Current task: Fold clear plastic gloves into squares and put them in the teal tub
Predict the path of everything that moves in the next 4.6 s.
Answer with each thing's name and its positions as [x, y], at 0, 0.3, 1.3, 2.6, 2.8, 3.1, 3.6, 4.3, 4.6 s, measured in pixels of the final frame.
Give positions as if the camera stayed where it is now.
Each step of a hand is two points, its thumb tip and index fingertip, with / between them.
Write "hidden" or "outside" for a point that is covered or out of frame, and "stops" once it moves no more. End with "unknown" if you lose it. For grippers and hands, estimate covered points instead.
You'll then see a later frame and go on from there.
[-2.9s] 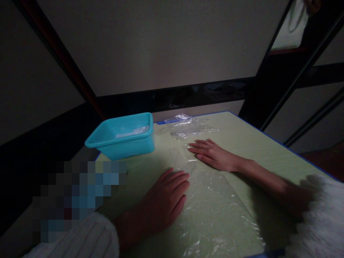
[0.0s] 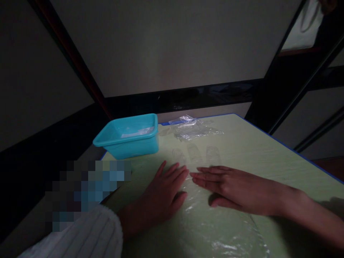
clear plastic glove: [207, 201] [202, 191] [206, 199] [200, 169] [203, 169] [203, 172] [204, 174] stops
left hand: [182, 193]/[191, 174] [175, 181]/[177, 164] [173, 187]/[167, 189] [173, 175]/[177, 167] [189, 200]/[198, 181] [189, 199]/[199, 184] [186, 195]/[197, 190] [192, 208]/[204, 206] [192, 209]/[204, 209]
right hand: [210, 204]/[191, 181] [220, 180]/[212, 162] [216, 205]/[220, 205] [214, 157]/[208, 143] [222, 158]/[209, 148] [217, 147]/[204, 140] [201, 165]/[194, 151] [215, 145]/[218, 142] [218, 145]/[221, 147]

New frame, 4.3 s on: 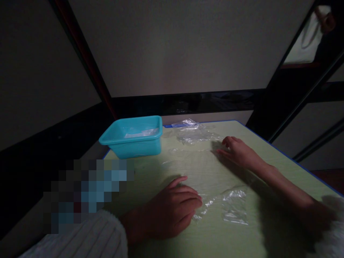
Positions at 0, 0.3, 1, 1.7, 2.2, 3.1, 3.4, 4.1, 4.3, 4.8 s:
clear plastic glove: [207, 178] [207, 178] [198, 190] [202, 206] [203, 198] [194, 189] [197, 184] [193, 187] [203, 202] [200, 199]
left hand: [193, 210]/[205, 210] [194, 211]/[205, 212] [170, 155]/[187, 160] [191, 192]/[182, 148] [183, 179]/[171, 143] [197, 216]/[214, 203] [202, 241]/[220, 208] outside/[229, 231] [201, 215]/[208, 192] [173, 168]/[174, 155]
right hand: [217, 150]/[220, 147] [219, 150]/[222, 153] [191, 257]/[183, 252] [200, 164]/[187, 161] [222, 153]/[212, 133] [204, 168]/[212, 168] [210, 173]/[207, 161] [197, 163]/[190, 154] [194, 172]/[185, 158] [196, 181]/[188, 159]

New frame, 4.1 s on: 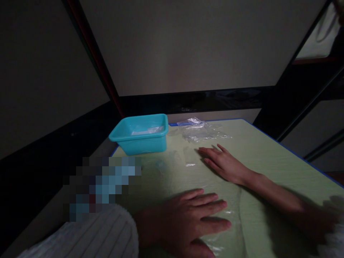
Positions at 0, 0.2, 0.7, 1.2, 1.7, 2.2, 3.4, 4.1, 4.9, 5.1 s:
clear plastic glove: [200, 183] [211, 199] [207, 195] [209, 196] [210, 196] [211, 195] [211, 196] [214, 187] [205, 190] [207, 189]
left hand: outside/[238, 227] [209, 211]/[216, 188] [180, 165]/[180, 153] [166, 157]/[168, 160] [175, 149]/[173, 154] [186, 165]/[191, 161] [188, 191]/[197, 170] [215, 246]/[223, 210] outside/[232, 247] outside/[226, 244]
right hand: [204, 160]/[196, 152] [201, 169]/[191, 156] [203, 178]/[195, 157] [209, 176]/[199, 155] unknown

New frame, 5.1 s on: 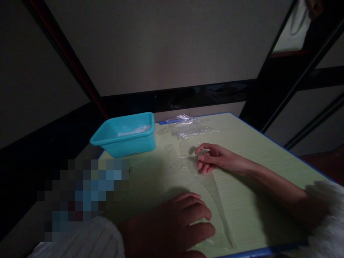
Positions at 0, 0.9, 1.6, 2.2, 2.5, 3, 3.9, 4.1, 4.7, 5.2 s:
clear plastic glove: [193, 185] [192, 186] [192, 187] [191, 186] [192, 186] [195, 197] [188, 185] [188, 185] [197, 180] [191, 165]
left hand: outside/[212, 235] outside/[228, 242] outside/[227, 244] outside/[227, 249] outside/[220, 240] [181, 189]/[186, 167] [176, 167]/[180, 173] [174, 161]/[178, 169] [174, 162]/[183, 180] [179, 164]/[174, 169]
right hand: [196, 158]/[196, 156] [202, 168]/[206, 168] [200, 159]/[203, 158] [196, 160]/[196, 157] [196, 161]/[196, 159] [198, 174]/[204, 177] [236, 236]/[234, 237] [234, 229]/[232, 229] [220, 186]/[217, 183] [202, 150]/[206, 149]

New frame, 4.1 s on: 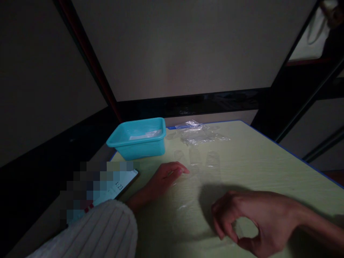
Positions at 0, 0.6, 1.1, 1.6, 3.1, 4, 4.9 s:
clear plastic glove: [199, 193] [209, 189] [202, 173] [200, 172] [200, 179] stops
left hand: [185, 167]/[188, 176] [185, 169]/[193, 187] [191, 171]/[184, 176] [190, 161]/[180, 168] [185, 198]/[181, 165] [180, 172]/[171, 154] [182, 169]/[174, 148]
right hand: [250, 247]/[249, 247] [235, 198]/[231, 194] [213, 158]/[217, 157] [217, 173]/[216, 157] [226, 198]/[212, 164] [215, 167]/[214, 156] [212, 159]/[215, 147]

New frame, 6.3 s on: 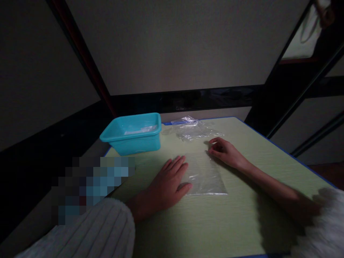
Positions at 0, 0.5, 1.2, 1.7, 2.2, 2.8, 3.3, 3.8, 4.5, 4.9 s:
clear plastic glove: [199, 174] [198, 175] [192, 176] [196, 175] [197, 174] [197, 173] [200, 170] [204, 190] [195, 187] [192, 193]
left hand: [189, 185]/[190, 167] [189, 183]/[189, 164] [195, 195]/[186, 161] [187, 198]/[185, 178] [190, 202]/[187, 190] [187, 197]/[188, 187] [180, 172]/[177, 180] [185, 171]/[180, 176] [175, 168]/[172, 155] [169, 151]/[163, 146]
right hand: [208, 151]/[209, 145] [209, 153]/[202, 147] [199, 197]/[191, 161] [223, 195]/[219, 188] [228, 195]/[223, 197] [225, 181]/[224, 188] [220, 158]/[223, 164] [216, 159]/[221, 162] [203, 161]/[204, 152] [214, 172]/[209, 164]

